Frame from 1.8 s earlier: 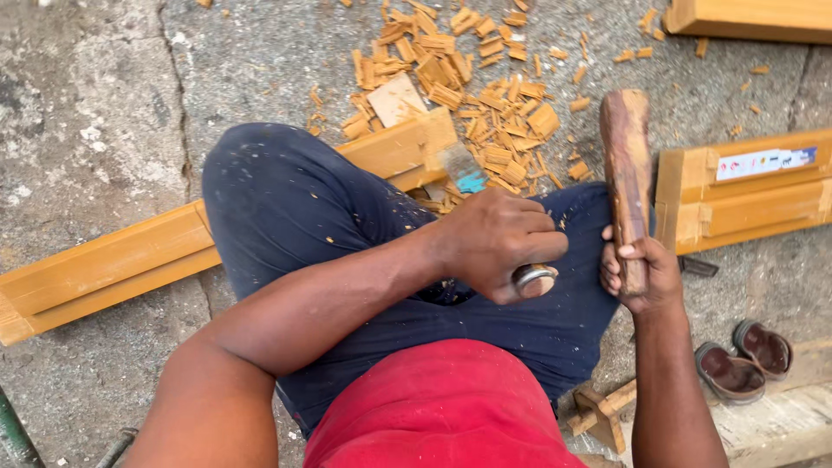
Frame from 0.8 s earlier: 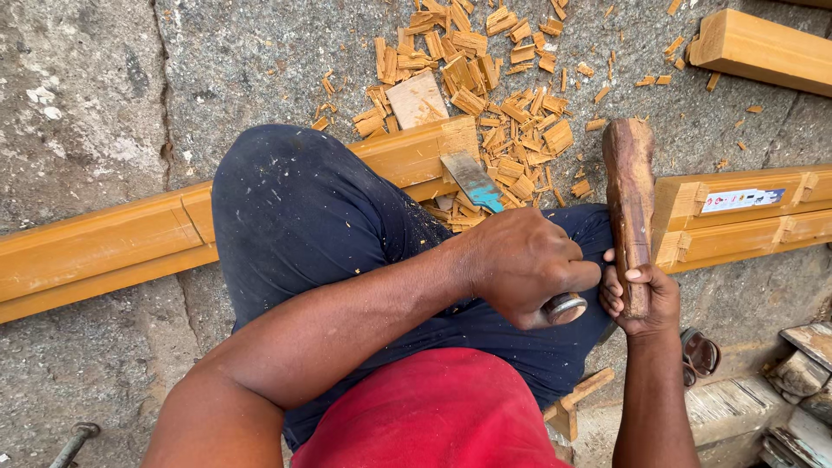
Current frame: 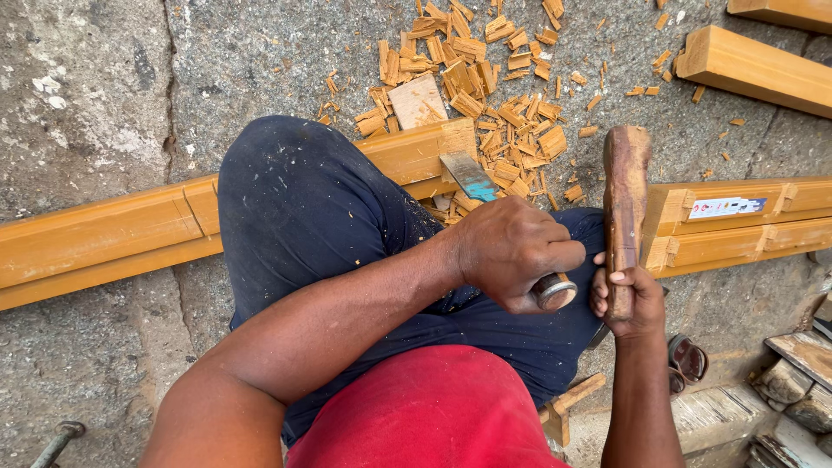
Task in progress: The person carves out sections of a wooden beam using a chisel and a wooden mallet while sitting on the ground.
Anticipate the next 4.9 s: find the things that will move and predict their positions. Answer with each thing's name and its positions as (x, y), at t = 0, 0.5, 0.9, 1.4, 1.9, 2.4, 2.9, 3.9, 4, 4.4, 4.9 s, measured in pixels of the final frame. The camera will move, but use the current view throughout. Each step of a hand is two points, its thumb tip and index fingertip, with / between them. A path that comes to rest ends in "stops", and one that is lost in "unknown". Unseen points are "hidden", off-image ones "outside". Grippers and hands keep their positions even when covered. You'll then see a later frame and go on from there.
wide chisel with metal-ringed wooden handle: (507, 227) (504, 228) (508, 217) (511, 178) (497, 188) (510, 141) (512, 178) (419, 164) (421, 171) (416, 164) (415, 164)
club-shaped wooden mallet: (625, 218) (761, 337) (744, 280) (688, 255) (584, 201) (601, 265) (610, 256) (591, 248) (592, 246) (600, 248) outside
left hand: (563, 290)/(548, 264) (566, 284)/(547, 262) (574, 263)/(562, 235) (560, 198)/(550, 174) (556, 207)/(547, 181) (548, 138)/(543, 108) (579, 164)/(553, 135) (422, 116)/(407, 131) (422, 123)/(409, 140) (413, 111)/(399, 130) (415, 114)/(402, 133)
right hand: (622, 276)/(599, 258) (662, 367)/(690, 326) (609, 386)/(654, 341) (601, 358)/(645, 320) (564, 339)/(602, 280) (562, 316)/(572, 296) (572, 304)/(574, 284) (563, 298)/(555, 276) (564, 297)/(557, 275) (566, 295)/(563, 276) outside

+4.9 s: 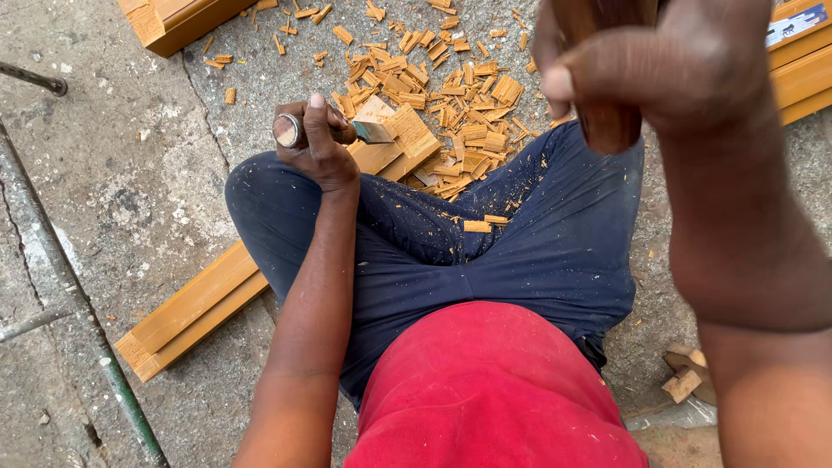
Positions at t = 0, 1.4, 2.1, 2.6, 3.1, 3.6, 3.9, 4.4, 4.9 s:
wide chisel with metal-ringed wooden handle: (338, 130) (336, 114) (331, 122) (341, 117) (355, 112) (352, 114) (356, 108) (348, 116) (341, 122)
club-shaped wooden mallet: (605, 39) (325, 11) (337, 88) (351, 102) outside (350, 58) (379, 12) (338, 63) (352, 76)
left hand: (312, 100)/(316, 115) (324, 78)/(321, 95) (326, 83)/(316, 86) (341, 91)/(344, 91) (338, 73)/(339, 94) (339, 79)/(338, 91) (347, 72)/(346, 89) (353, 86)/(346, 83) (352, 85)/(352, 90)
right hand: (548, 87)/(544, 34) (462, 106)/(468, 46) (455, 145)/(443, 90) (460, 149)/(458, 96) (484, 116)/outside (484, 147)/(481, 92) (496, 135)/(489, 43) (485, 162)/(488, 110) (485, 172)/(487, 125)

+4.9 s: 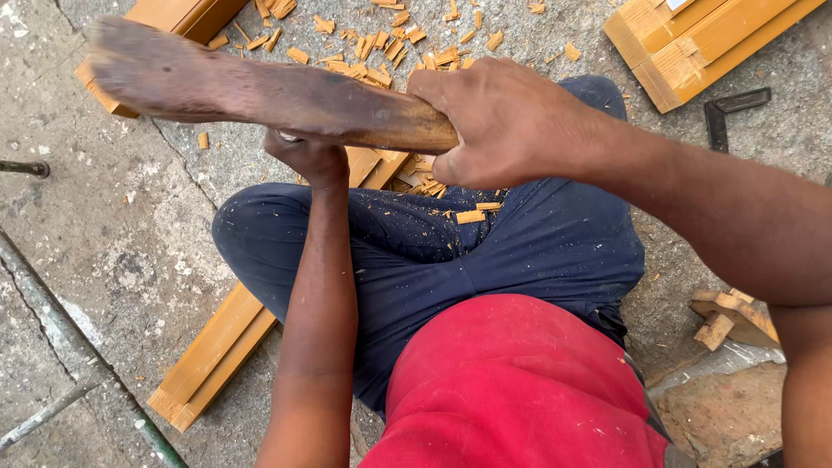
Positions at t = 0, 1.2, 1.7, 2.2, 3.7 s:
wide chisel with metal-ringed wooden handle: (312, 140) (306, 88) (315, 127) (427, 130) (461, 121)
club-shaped wooden mallet: (293, 97) (643, 174) (632, 198) hidden hidden
left hand: (314, 102)/(316, 106) (286, 44)/(287, 57) (282, 90)/(287, 110) (440, 124)/(436, 118) (515, 114)/(498, 108)
right hand: (449, 163)/(443, 115) (640, 239)/(652, 229) (649, 165)/(668, 147) (426, 143)/(419, 87) (421, 134)/(428, 123)

